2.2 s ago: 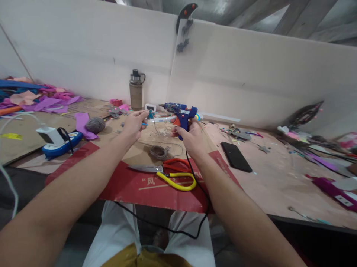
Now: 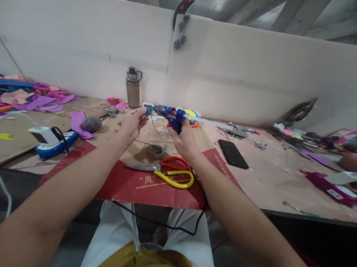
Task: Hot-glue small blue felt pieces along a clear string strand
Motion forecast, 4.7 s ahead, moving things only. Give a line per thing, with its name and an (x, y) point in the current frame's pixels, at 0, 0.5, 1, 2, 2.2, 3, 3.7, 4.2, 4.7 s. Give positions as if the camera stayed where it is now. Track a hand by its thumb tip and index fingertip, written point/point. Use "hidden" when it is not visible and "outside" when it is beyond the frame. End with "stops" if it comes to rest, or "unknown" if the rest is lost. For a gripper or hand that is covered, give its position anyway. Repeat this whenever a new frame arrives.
blue hot glue gun: (175, 116) (170, 118) (183, 110) (174, 115) (170, 117) (168, 117) (169, 117) (178, 116) (181, 134)
right hand: (169, 127)/(171, 119) (168, 128)/(166, 118) (176, 120)/(182, 112) (168, 124)/(172, 114) (164, 127)/(167, 117) (164, 128)/(165, 118) (164, 128)/(167, 118) (175, 122)/(175, 122) (180, 128)/(184, 130)

